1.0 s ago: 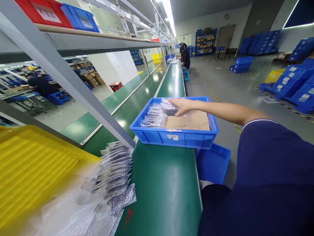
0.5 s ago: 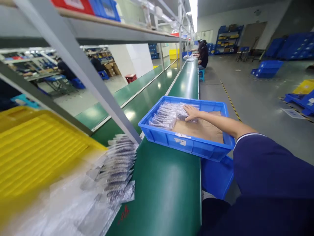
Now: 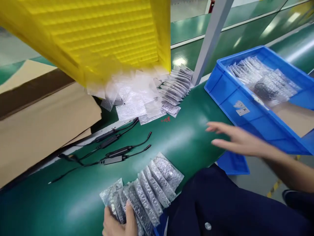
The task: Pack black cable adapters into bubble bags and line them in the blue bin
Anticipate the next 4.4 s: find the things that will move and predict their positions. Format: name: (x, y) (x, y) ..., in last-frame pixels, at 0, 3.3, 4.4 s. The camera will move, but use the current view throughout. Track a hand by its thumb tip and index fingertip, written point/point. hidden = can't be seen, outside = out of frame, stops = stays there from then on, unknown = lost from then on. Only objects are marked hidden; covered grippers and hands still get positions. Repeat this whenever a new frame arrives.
bunch of bubble-bagged adapters: (159, 184) (272, 92) (272, 92)
bunch of bubble-bagged adapters: (125, 206) (163, 175) (166, 169)
left hand: (129, 200)/(105, 209) (147, 179)/(140, 179) (156, 198)/(158, 180)
right hand: (214, 143)/(206, 128) (237, 147)/(225, 132) (168, 192)/(165, 153)

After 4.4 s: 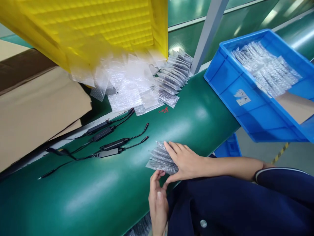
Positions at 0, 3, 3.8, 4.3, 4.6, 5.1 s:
bunch of bubble-bagged adapters: (164, 159) (260, 90) stops
left hand: (155, 187)/(157, 171) (260, 95)/(269, 88) (266, 91)/(263, 88) (279, 87)/(267, 86) (283, 84)/(267, 83) (282, 81)/(276, 79)
right hand: (168, 182)/(164, 143) outside/(299, 48) outside outside outside outside

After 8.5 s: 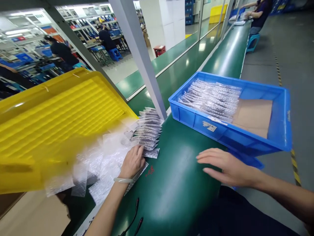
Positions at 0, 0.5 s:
left hand: (141, 157)/(144, 149) (143, 150)/(143, 134)
right hand: (207, 170)/(197, 165) (147, 144)/(149, 136)

